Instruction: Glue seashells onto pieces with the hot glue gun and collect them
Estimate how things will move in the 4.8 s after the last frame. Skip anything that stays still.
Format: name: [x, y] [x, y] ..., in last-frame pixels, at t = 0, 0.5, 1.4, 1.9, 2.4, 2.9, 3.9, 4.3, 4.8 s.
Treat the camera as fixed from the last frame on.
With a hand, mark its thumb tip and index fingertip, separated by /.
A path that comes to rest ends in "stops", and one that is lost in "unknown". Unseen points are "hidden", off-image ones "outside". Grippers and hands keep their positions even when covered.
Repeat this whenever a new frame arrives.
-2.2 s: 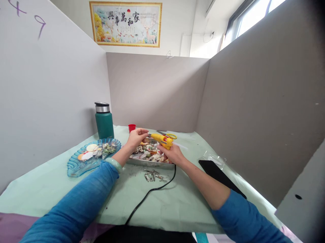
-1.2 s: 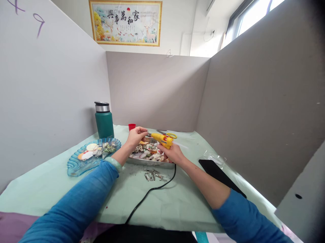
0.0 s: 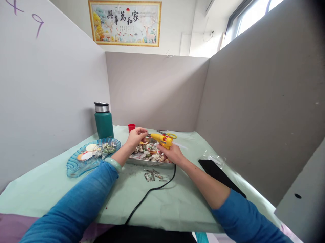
yellow hot glue gun: [162, 140] [162, 140] [169, 136] [169, 135] [169, 135] [172, 134] [169, 134] [165, 136] [166, 137]
greenish shell-decorated clip: [147, 134] [146, 134] hidden hidden [155, 139] [158, 139] stops
left hand: [150, 133]/[147, 132] [150, 133]/[147, 132] [150, 154]/[150, 152] [147, 153]/[149, 152] [157, 137]/[153, 136] [159, 138]/[156, 137] [154, 142]/[156, 141] [154, 144]/[156, 144] [155, 142]/[157, 144]
right hand: [157, 146]/[159, 148] [157, 146]/[158, 148] [162, 139]/[163, 147] [161, 140]/[163, 147] [160, 141]/[162, 140] [161, 140]/[164, 138] [161, 141]/[163, 138] stops

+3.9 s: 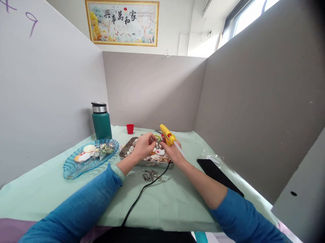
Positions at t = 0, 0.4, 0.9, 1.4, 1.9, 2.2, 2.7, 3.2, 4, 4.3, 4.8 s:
left hand: [153, 142]/[155, 141] [154, 144]/[155, 144] [154, 143]/[156, 144] [155, 143]/[156, 142] [160, 139]/[159, 139] [160, 141]/[160, 140] [160, 141]/[160, 140] [160, 143]/[161, 139] [161, 142]/[160, 141] [157, 141]/[157, 137] [155, 137]/[155, 135]

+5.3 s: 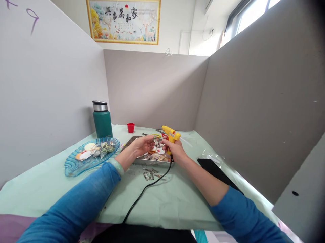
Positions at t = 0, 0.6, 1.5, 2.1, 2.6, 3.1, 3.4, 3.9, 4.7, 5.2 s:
greenish shell-decorated clip: [157, 140] [157, 138] [158, 140] [119, 134] hidden hidden hidden hidden hidden hidden
left hand: [154, 137]/[155, 136] [153, 138]/[154, 134] [157, 140]/[154, 141] [123, 137]/[119, 136] [142, 144]/[145, 143] [144, 149]/[144, 145] [154, 144]/[154, 140] [163, 144]/[160, 139] [160, 137]/[156, 137] [160, 142]/[156, 139]

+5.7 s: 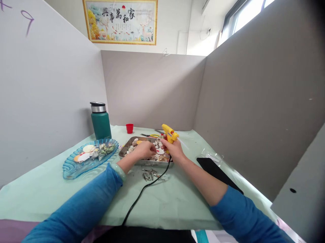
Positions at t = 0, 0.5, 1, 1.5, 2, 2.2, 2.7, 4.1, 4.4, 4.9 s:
yellow hot glue gun: [170, 133] [170, 133] [168, 134] [168, 135] [168, 135] [167, 135] [164, 137] [162, 137] [160, 138] [162, 136]
white and brown shell-decorated clip: [159, 141] [159, 141] [158, 142] [157, 142] [158, 143] [156, 144] [154, 144] [153, 145] [153, 144] [146, 133]
left hand: [154, 153]/[154, 153] [155, 151]/[154, 151] [145, 148]/[148, 147] [137, 154]/[142, 155] [150, 146]/[148, 143] [152, 144]/[149, 141] [152, 142]/[150, 141] [152, 146]/[153, 144] [152, 144]/[152, 140] [148, 134]/[145, 132]
right hand: [161, 139]/[164, 137] [160, 139]/[164, 137] [160, 140]/[163, 138] [160, 140]/[162, 139] [160, 142]/[162, 139] [159, 143]/[161, 140] [157, 144]/[159, 142] [157, 146]/[159, 144] [156, 144]/[157, 145] [156, 142]/[157, 146]

